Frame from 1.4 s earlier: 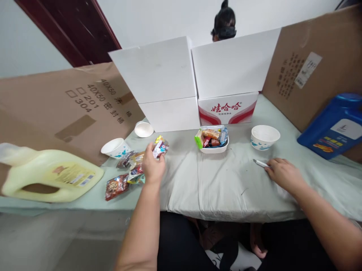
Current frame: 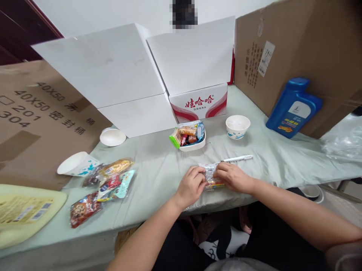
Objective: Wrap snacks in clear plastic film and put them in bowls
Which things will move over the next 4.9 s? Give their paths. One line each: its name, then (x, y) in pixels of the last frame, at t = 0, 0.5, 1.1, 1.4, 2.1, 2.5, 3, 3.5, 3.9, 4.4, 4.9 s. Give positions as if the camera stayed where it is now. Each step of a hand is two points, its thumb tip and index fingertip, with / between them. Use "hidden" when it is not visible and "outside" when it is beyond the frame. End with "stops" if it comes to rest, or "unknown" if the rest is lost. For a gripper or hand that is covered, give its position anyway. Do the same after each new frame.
white snack packet: (210, 173) (210, 169) (205, 163) (206, 162) (203, 170) (208, 173) (202, 175) (174, 151) (200, 163) (195, 129) (194, 132)
yellow sausage stick: (215, 185) (210, 178) (207, 174) (202, 174) (203, 184) (213, 183) (205, 185) (180, 159) (202, 173) (191, 156) (191, 156)
clear plastic film: (208, 177) (211, 173) (203, 168) (204, 168) (195, 176) (198, 169) (196, 175) (197, 160) (210, 179) (202, 170) (203, 173)
left hand: (205, 181)/(206, 183) (200, 171)/(199, 174) (175, 171)/(177, 165) (189, 170)/(194, 168) (181, 165)/(183, 163) (208, 188)/(207, 165) (200, 192)/(203, 166) (179, 166)/(174, 143) (196, 179)/(202, 154) (189, 135)/(195, 123) (193, 141)/(192, 138)
right hand: (217, 177)/(213, 179) (228, 167)/(226, 169) (231, 161)/(226, 161) (218, 180)/(210, 179) (214, 185)/(209, 182) (219, 169)/(215, 166) (219, 182)/(216, 168) (221, 173)/(219, 173) (219, 180)/(215, 173) (217, 177)/(218, 177) (217, 178)/(218, 178)

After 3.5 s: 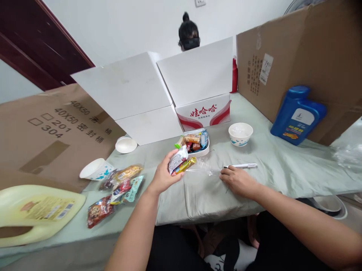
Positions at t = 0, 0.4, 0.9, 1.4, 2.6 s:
white snack packet: (178, 159) (203, 170) (199, 137) (197, 140) (197, 141)
yellow sausage stick: (184, 166) (206, 180) (195, 163) (195, 163) hidden
clear plastic film: (200, 167) (213, 186) (205, 177) (206, 180) (219, 174)
left hand: (183, 173)/(178, 151) (199, 185)/(204, 161) (194, 143)/(198, 131) (197, 149)/(196, 146) (214, 171)/(214, 163)

